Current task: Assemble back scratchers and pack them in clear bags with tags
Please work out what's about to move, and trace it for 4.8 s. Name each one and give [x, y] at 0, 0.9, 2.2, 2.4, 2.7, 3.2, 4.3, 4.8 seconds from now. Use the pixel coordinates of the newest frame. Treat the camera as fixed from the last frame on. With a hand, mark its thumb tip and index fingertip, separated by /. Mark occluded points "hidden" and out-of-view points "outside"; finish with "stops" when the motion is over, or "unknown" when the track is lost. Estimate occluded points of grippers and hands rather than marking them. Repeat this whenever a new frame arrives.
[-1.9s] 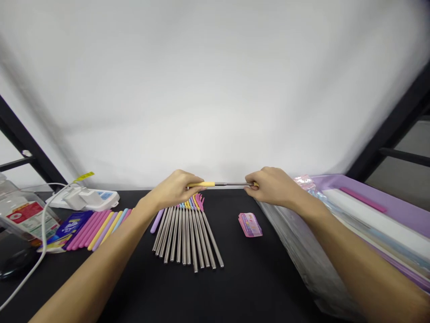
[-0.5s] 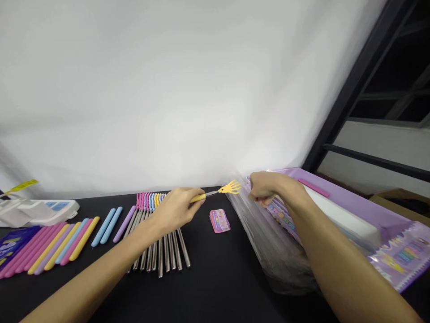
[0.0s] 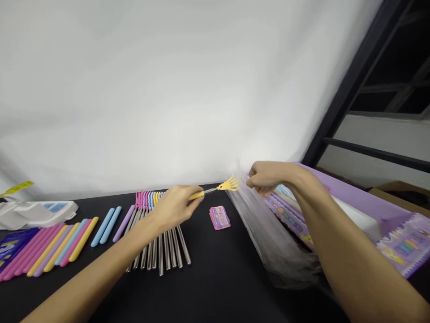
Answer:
yellow back scratcher: [207, 192] [198, 186] [185, 193] [184, 195] [184, 195] [186, 188] [181, 177] [185, 181]
clear plastic bag: [252, 202] [231, 164] [220, 159] [222, 150] [222, 148] [229, 137] [267, 135] [260, 135]
left hand: [202, 197]/[202, 200] [195, 193]/[196, 195] [183, 201]/[179, 207] [181, 202]/[171, 209] [182, 201]/[174, 208] [184, 193]/[185, 192] [178, 181]/[184, 174] [184, 185]/[189, 173]
right hand: [251, 189]/[255, 190] [232, 171]/[237, 171] [213, 181]/[214, 176] [214, 169]/[220, 174] [213, 161]/[218, 170] [216, 157]/[220, 164] [210, 165]/[214, 170] [208, 167]/[212, 174]

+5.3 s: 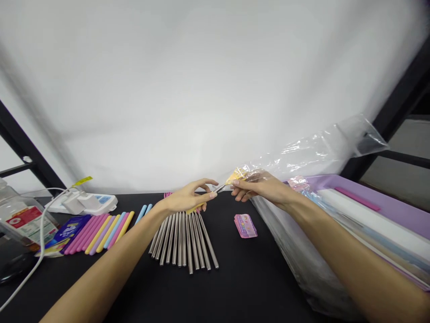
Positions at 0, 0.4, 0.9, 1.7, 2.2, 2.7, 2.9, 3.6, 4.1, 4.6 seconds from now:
yellow back scratcher: [216, 190] [211, 199] [222, 192] [237, 182] [245, 178] [247, 178] [248, 179] [240, 220] [236, 256] [232, 259]
clear plastic bag: [299, 156] [290, 162] [259, 166] [252, 173] [253, 174] [252, 174] [251, 179] [245, 234] [239, 261] [234, 262]
left hand: [218, 194]/[220, 185] [217, 199]/[223, 179] [227, 193]/[222, 188] [228, 206]/[230, 197] [231, 209]/[232, 206] [229, 226]/[233, 189] [235, 217]/[231, 213] [225, 178]/[228, 173] [231, 205]/[227, 173] [232, 214]/[230, 181]
right hand: [231, 182]/[232, 191] [234, 190]/[237, 203] [229, 182]/[228, 184] [244, 167]/[245, 169] [244, 172]/[245, 171] [245, 171]/[244, 172] [244, 173]/[244, 173] [235, 217]/[233, 213] [243, 189]/[243, 187] [243, 197]/[245, 199]

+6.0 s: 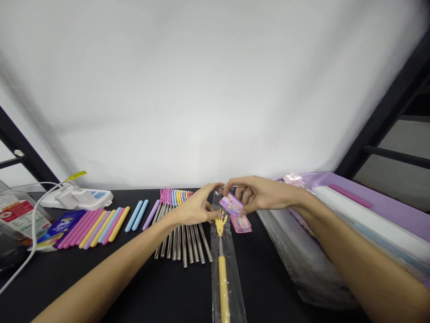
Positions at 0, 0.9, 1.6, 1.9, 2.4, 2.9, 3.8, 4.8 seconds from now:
yellow back scratcher: [222, 257] [220, 257] [222, 255] [222, 255] [221, 256] [220, 254] [245, 222] [370, 227]
clear plastic bag: [225, 260] [223, 258] [225, 255] [224, 255] [224, 256] [223, 254] [249, 227] [370, 227]
pink paper tag: [232, 205] [228, 190] [230, 186] [231, 187] [231, 188] [229, 194] [217, 166] [290, 180]
left hand: [225, 214]/[227, 186] [227, 213]/[224, 174] [228, 209]/[224, 174] [230, 210]/[225, 173] [230, 212]/[226, 175] [229, 208]/[222, 173] [224, 180]/[214, 154] [309, 205]/[311, 199]
right hand: [242, 214]/[226, 197] [232, 193]/[230, 180] [229, 179]/[225, 177] [230, 180]/[226, 177] [229, 179]/[227, 173] [230, 183]/[226, 177] [234, 202]/[243, 190] [331, 202]/[324, 198]

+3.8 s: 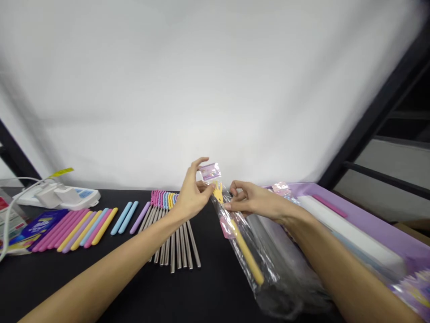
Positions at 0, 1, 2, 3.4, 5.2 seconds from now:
yellow back scratcher: [235, 229] [337, 236] hidden [284, 223] [284, 223]
clear plastic bag: [239, 233] [348, 236] hidden [238, 202] [238, 202]
pink paper tag: [210, 171] [277, 187] stops
metal back scratcher with pink claw: [192, 236] [192, 236] [192, 236] [192, 236] [148, 212]
left hand: [217, 185]/[209, 160] [294, 213]/[296, 207] [252, 212]/[261, 210] [179, 203]/[182, 208] [106, 220]/[115, 214]
right hand: [225, 208]/[234, 197] [313, 211]/[308, 207] [272, 202]/[274, 199] [200, 196]/[201, 195] [150, 200]/[156, 195]

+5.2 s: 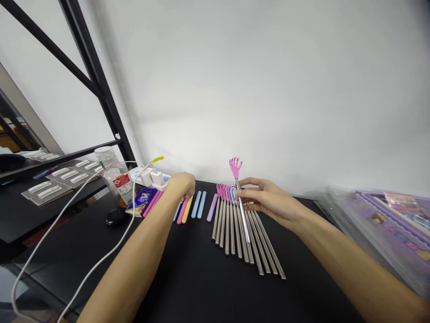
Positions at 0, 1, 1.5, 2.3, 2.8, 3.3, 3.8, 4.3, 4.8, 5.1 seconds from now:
metal back scratcher with pink claw: [241, 205] [250, 203] [277, 167] [287, 173] [292, 174] [305, 172] [286, 186] [297, 189] [303, 188] [299, 189]
pink handle sleeve: [183, 210] [188, 214] [227, 214] [227, 194] [238, 188] [245, 185] [233, 183] [248, 174] [259, 187] [259, 183]
left hand: [187, 202]/[191, 198] [197, 208]/[201, 202] [233, 210]/[233, 209] [243, 196]/[235, 193] [250, 190]/[243, 189] [266, 187]/[254, 196] [248, 189]/[239, 193] [263, 178]/[258, 183] [264, 188]/[250, 198] [264, 188]/[254, 195]
right hand: [236, 193]/[236, 188] [244, 192]/[244, 187] [277, 165]/[282, 165] [285, 171]/[286, 170] [285, 167]/[288, 167] [302, 167]/[303, 169] [305, 190]/[297, 190] [307, 193]/[308, 205] [324, 197]/[320, 201] [314, 197]/[320, 207]

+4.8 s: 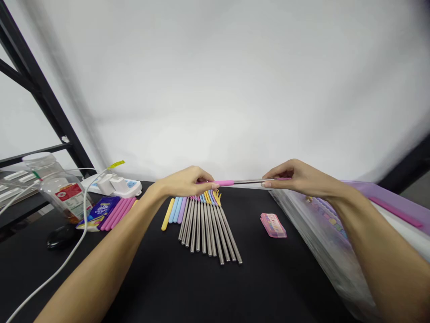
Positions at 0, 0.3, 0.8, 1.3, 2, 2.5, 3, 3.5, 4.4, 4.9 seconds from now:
metal back scratcher with pink claw: [249, 181] [246, 182] [247, 182] [248, 189] [242, 190] [244, 186] [248, 185] [250, 185] [245, 184] [242, 187]
pink handle sleeve: [215, 184] [216, 180] [220, 184] [225, 189] [219, 191] [222, 186] [222, 185] [222, 183] [218, 182] [220, 187]
left hand: [219, 185]/[211, 195] [221, 184]/[215, 192] [227, 178]/[223, 195] [242, 191]/[221, 198] [236, 193]/[222, 204] [236, 190]/[228, 190] [237, 189]/[230, 183] [238, 187]/[230, 183] [231, 184]/[222, 184] [235, 189]/[226, 188]
right hand: [266, 187]/[265, 190] [259, 188]/[265, 195] [258, 188]/[254, 191] [258, 192]/[258, 202] [250, 198]/[247, 202] [253, 195]/[244, 198] [262, 192]/[255, 192] [263, 195]/[258, 191] [255, 188]/[274, 197] [251, 191]/[270, 196]

